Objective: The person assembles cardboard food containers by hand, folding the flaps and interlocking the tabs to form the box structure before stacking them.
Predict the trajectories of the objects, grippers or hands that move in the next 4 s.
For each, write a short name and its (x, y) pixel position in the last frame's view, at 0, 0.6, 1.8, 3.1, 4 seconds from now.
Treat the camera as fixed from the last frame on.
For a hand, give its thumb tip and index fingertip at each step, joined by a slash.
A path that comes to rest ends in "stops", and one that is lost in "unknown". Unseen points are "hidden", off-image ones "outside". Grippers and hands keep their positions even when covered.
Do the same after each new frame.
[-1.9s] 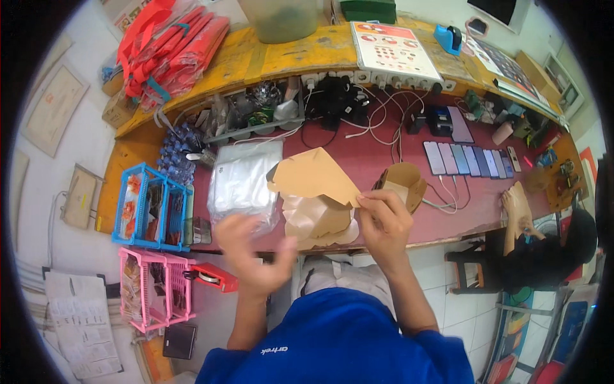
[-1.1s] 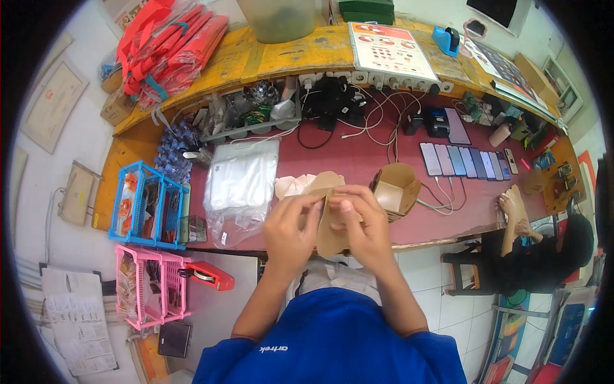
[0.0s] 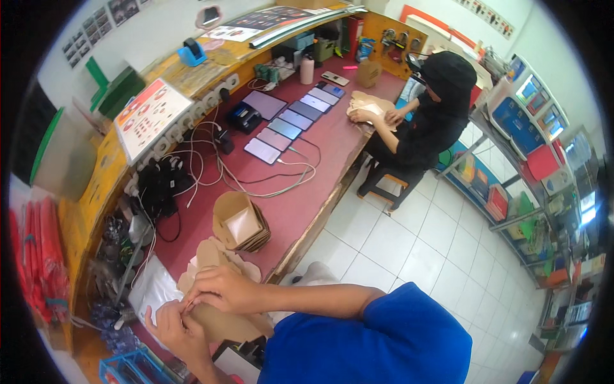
brown cardboard food container: (223, 312) (186, 294) (159, 292) (168, 284) (184, 287)
left hand: (182, 309)/(183, 308) (170, 313)/(174, 291) (184, 303)/(171, 291) (190, 295)/(185, 280) (194, 292)/(187, 279)
right hand: (200, 300)/(194, 300) (223, 303)/(209, 309) (196, 286)/(192, 282) (202, 274)/(199, 270) (200, 281)/(199, 263)

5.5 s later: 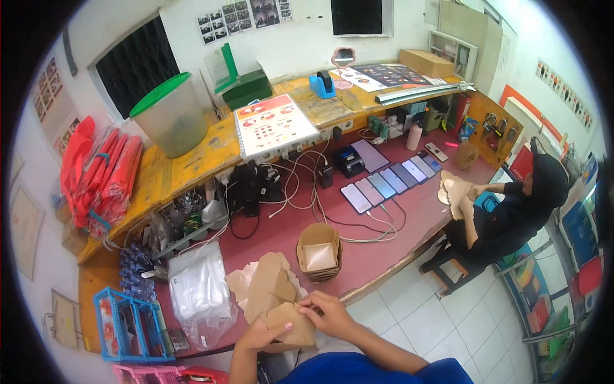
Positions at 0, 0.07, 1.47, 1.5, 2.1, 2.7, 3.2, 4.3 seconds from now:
brown cardboard food container: (281, 315) (280, 315) (279, 308) (279, 309) (272, 310) (248, 286) (248, 277) (258, 277)
left hand: (293, 327)/(291, 315) (291, 324)/(291, 311) (286, 315)/(287, 302) (286, 314)/(287, 302) (287, 316)/(288, 304) (242, 287)/(235, 276) (251, 291)/(245, 275) (268, 279)/(270, 271)
right hand: (302, 310)/(301, 304) (301, 310)/(300, 304) (298, 304)/(298, 300) (298, 304)/(299, 299) (294, 306)/(294, 301) (304, 306)/(300, 308) (296, 297)/(294, 278) (286, 282)/(282, 271)

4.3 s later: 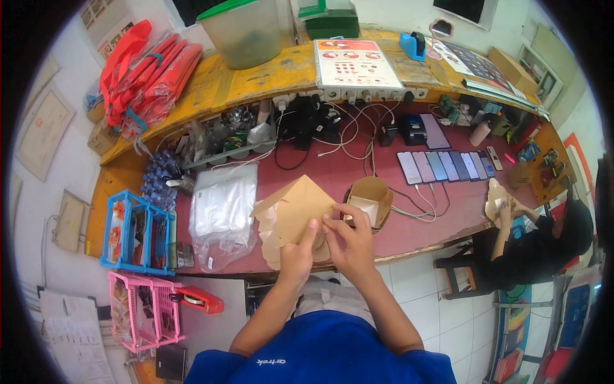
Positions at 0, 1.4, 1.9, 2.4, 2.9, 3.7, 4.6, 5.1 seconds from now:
brown cardboard food container: (299, 213) (303, 230) (302, 234) (301, 235) (293, 238) (303, 211) (321, 215) (341, 227)
left hand: (309, 219)/(312, 211) (310, 252)/(308, 225) (308, 250)/(311, 227) (314, 242)/(311, 219) (299, 248)/(296, 228) (302, 215)/(296, 200) (318, 270)/(333, 259) (314, 277)/(339, 258)
right hand: (328, 228)/(329, 215) (335, 233)/(342, 211) (327, 234)/(330, 223) (324, 230)/(328, 224) (324, 217)/(344, 184) (322, 233)/(336, 209) (379, 201)/(365, 181) (374, 210)/(369, 198)

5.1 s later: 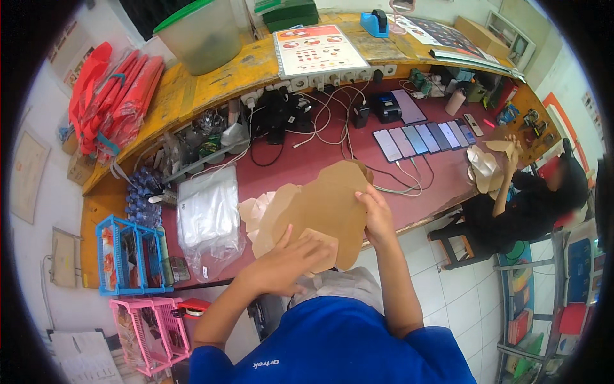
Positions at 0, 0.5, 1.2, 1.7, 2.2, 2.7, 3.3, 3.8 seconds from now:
brown cardboard food container: (324, 216) (279, 208) (296, 239) (289, 225) (292, 205) (295, 205) (277, 219) (283, 228)
left hand: (306, 270)/(327, 247) (301, 235)/(292, 198) (298, 246)/(280, 203) (297, 236)/(282, 214) (272, 214)/(272, 199) (292, 222)/(289, 202) (278, 241)/(280, 239) (272, 236)/(272, 235)
right hand: (355, 194)/(349, 182) (320, 216)/(311, 196) (303, 249)/(299, 210) (302, 241)/(302, 214) (312, 238)/(309, 229) (318, 238)/(313, 233) (293, 242)/(292, 235) (290, 237)/(290, 233)

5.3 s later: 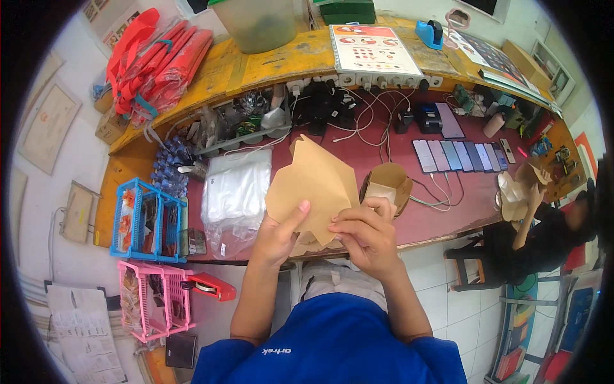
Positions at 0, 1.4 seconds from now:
left hand: (305, 204)/(304, 181) (316, 214)/(312, 187)
right hand: (337, 235)/(333, 229) (351, 215)/(357, 210)

